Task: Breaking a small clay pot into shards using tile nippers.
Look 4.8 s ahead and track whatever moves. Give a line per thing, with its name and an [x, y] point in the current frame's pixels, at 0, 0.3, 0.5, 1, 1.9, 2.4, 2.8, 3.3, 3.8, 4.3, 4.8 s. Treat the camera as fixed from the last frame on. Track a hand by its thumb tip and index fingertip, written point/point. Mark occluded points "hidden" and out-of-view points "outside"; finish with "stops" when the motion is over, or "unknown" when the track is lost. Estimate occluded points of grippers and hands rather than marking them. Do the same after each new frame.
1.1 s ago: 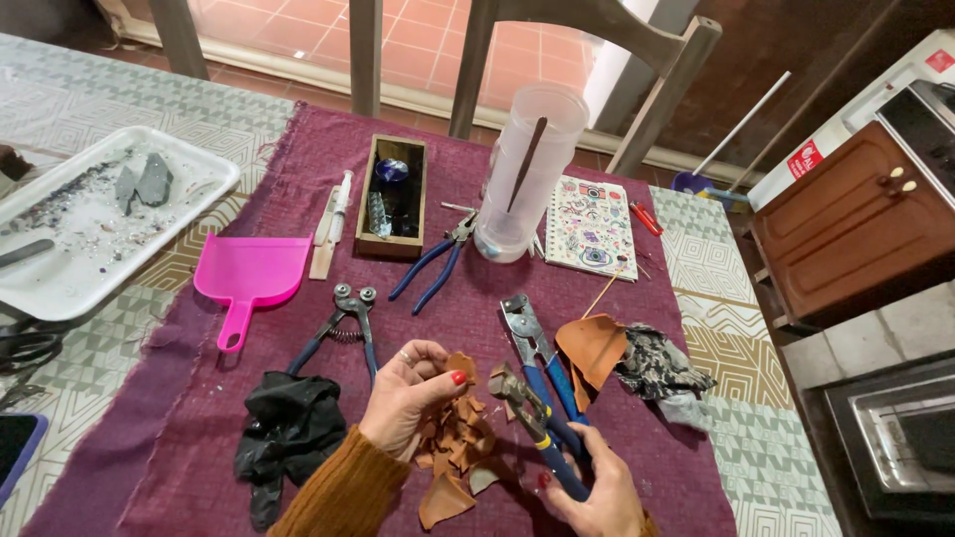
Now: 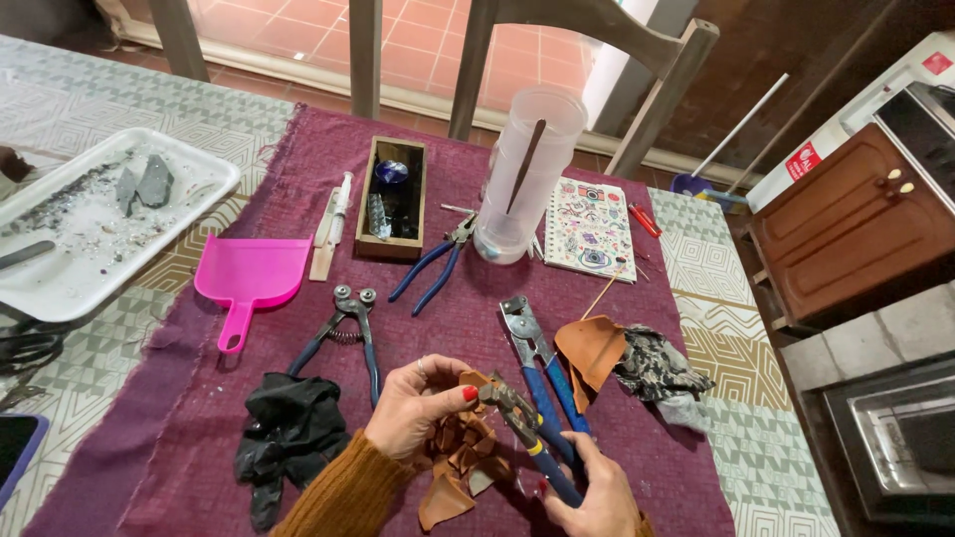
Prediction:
tile nippers with navy and yellow handles: [534, 433] [537, 429] [541, 424] [534, 431] [531, 432] [533, 432] [552, 427] [540, 428] [536, 428] [540, 429] [553, 425]
left hand: [469, 389]/[470, 376] [470, 387]/[467, 373] [468, 382]/[467, 371] [458, 377]/[464, 351] [471, 389]/[480, 376] [468, 390]/[478, 374] [462, 376]/[464, 362] [470, 389]/[471, 371] [475, 396]/[477, 376] [476, 396]/[476, 375] [448, 369]/[465, 361]

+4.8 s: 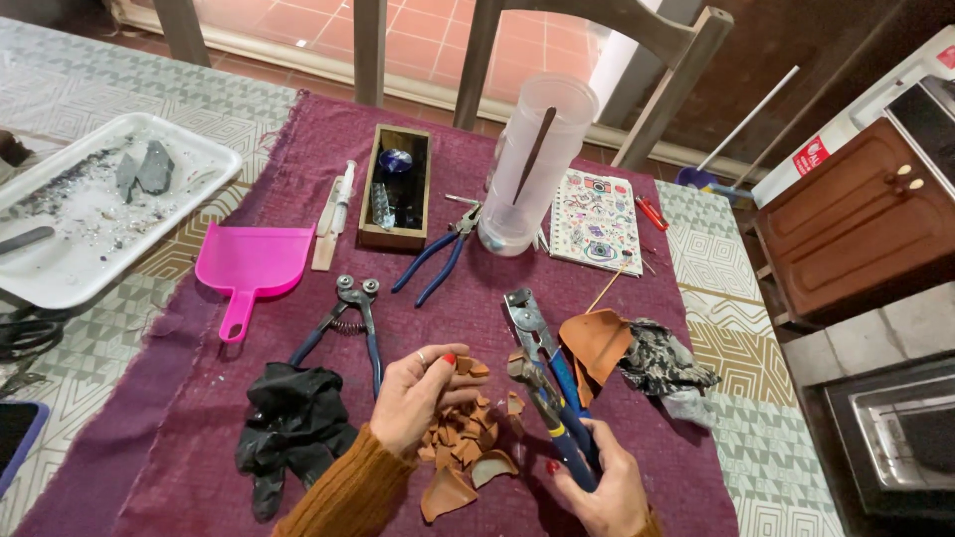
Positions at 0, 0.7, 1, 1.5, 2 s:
tile nippers with navy and yellow handles: [554, 416] [591, 394] [586, 398] [561, 407] [541, 417]
left hand: [449, 359]/[467, 351] [522, 456]/[529, 430] [520, 456]/[528, 437] [488, 394]/[498, 367] [477, 379]/[484, 358]
right hand: [559, 468]/[575, 424] [575, 451]/[589, 421] [571, 452]/[581, 418] [560, 462]/[574, 420] [552, 475]/[571, 411]

